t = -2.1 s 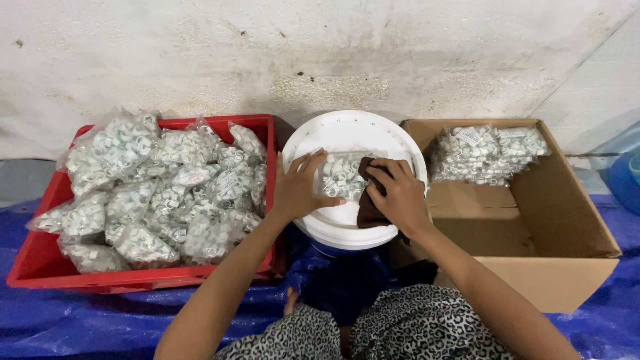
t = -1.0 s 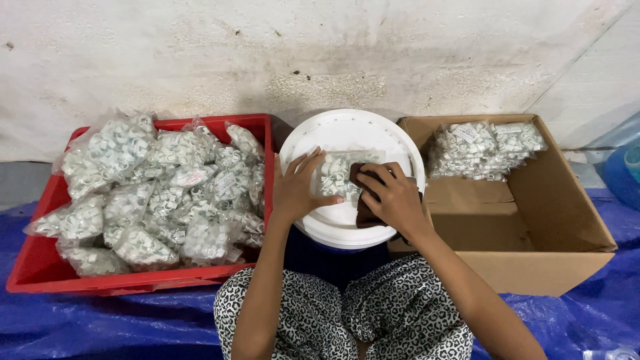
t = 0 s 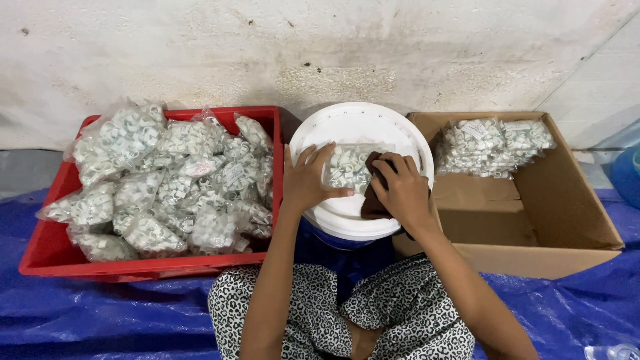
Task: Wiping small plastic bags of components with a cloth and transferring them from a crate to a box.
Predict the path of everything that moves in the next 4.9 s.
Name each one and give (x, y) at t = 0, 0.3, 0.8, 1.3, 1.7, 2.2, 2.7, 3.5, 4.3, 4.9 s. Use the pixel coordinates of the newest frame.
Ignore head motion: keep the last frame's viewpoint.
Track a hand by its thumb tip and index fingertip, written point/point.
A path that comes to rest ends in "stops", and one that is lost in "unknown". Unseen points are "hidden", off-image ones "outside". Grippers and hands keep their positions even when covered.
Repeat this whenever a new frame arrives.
left hand: (355, 195)/(334, 145) (355, 194)/(333, 145) (356, 192)/(334, 145) (355, 192)/(333, 144) (354, 194)/(334, 142) (354, 196)/(334, 144) (342, 195)/(333, 142) (355, 193)/(334, 144) stops
right hand: (377, 171)/(375, 164) (376, 163)/(374, 154) (381, 162)/(378, 152) (380, 162)/(378, 153) (364, 173)/(358, 165) (360, 180)/(354, 171) (342, 194)/(334, 185) (374, 192)/(365, 179) (390, 164)/(383, 154) (383, 173)/(377, 159)

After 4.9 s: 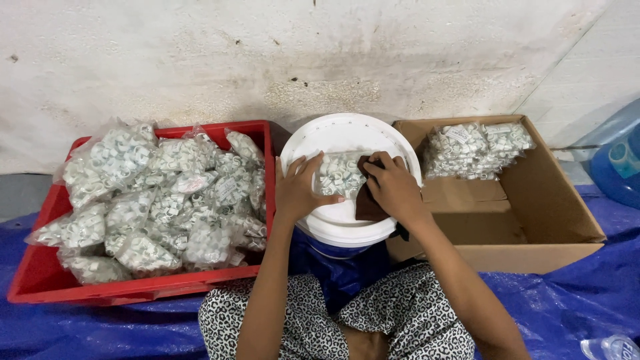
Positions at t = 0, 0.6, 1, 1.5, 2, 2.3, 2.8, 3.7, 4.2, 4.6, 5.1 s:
dark brown cloth: (376, 192) (368, 202) (364, 205) (365, 203) (367, 205) (368, 203) (369, 205) (367, 206) (369, 203) stops
right hand: (371, 180)/(364, 167) (349, 197)/(348, 178) (338, 201)/(332, 187) (339, 206)/(329, 191) (342, 204)/(334, 189) (355, 198)/(357, 178) (352, 201)/(352, 184) (350, 207)/(343, 190) (356, 202)/(356, 183) (353, 203)/(354, 186) (358, 195)/(366, 179)

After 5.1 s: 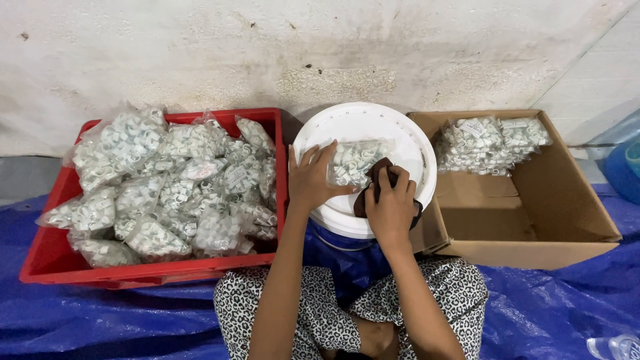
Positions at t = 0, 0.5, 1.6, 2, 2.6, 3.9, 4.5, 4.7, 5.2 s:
right hand: (373, 185)/(382, 169) (357, 193)/(350, 179) (379, 178)/(379, 164) (349, 187)/(341, 174) (373, 182)/(366, 166) (375, 183)/(375, 167) stops

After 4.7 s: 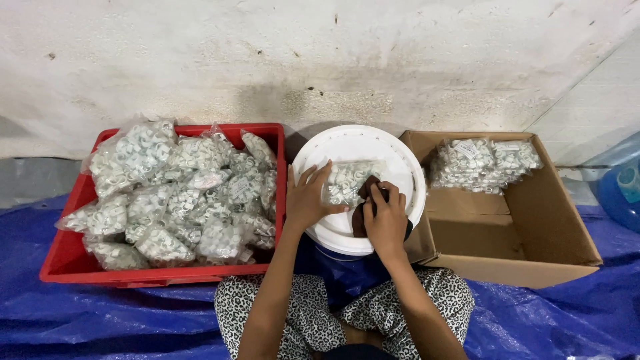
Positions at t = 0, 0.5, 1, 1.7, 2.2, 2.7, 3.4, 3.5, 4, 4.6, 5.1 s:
right hand: (369, 201)/(371, 185) (372, 202)/(373, 186) (370, 203)/(372, 187) (371, 201)/(373, 185) (370, 204)/(370, 188) (359, 206)/(356, 191) (371, 200)/(372, 185) (365, 203)/(366, 188) (368, 200)/(369, 184) (361, 202)/(359, 187) (364, 200)/(364, 184)

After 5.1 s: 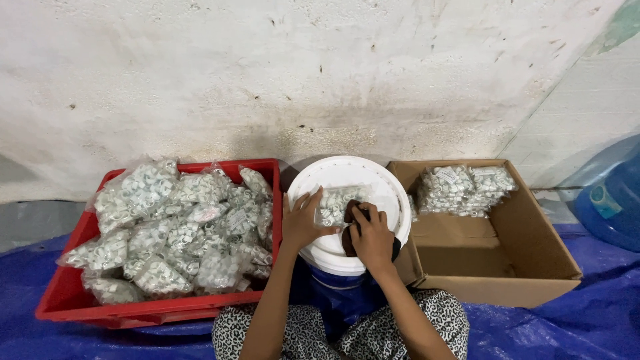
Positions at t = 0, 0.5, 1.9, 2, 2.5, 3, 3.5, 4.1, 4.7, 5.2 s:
dark brown cloth: (366, 230) (367, 230) (363, 230) (363, 231) (361, 231) (360, 234) (360, 235) (362, 233) (363, 232) (355, 237)
left hand: (343, 231)/(321, 190) (343, 220)/(321, 190) (316, 209)/(319, 190) stops
right hand: (354, 223)/(353, 209) (360, 223)/(363, 206) (351, 226)/(356, 210) (348, 231)/(346, 214) (350, 230)/(345, 214) (344, 235)/(333, 224) (346, 235)/(337, 221) (350, 233)/(344, 218) (353, 230)/(351, 214) (334, 237)/(327, 222)

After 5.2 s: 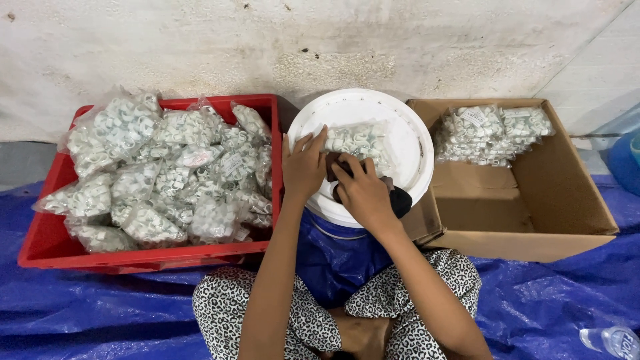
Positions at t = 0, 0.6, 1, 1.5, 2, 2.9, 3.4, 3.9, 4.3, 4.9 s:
dark brown cloth: (367, 184) (366, 185) (377, 174) (369, 182) (369, 181) (366, 186) (373, 175) (369, 182) (396, 168) (396, 154)
right hand: (343, 183)/(335, 166) (341, 182)/(333, 164) (379, 173)/(381, 154) (349, 181)/(342, 163) (350, 176)/(349, 155) (343, 182)/(337, 162) (369, 170)/(377, 153) (357, 179)/(353, 160) (404, 150)/(407, 132) (396, 131)/(401, 112)

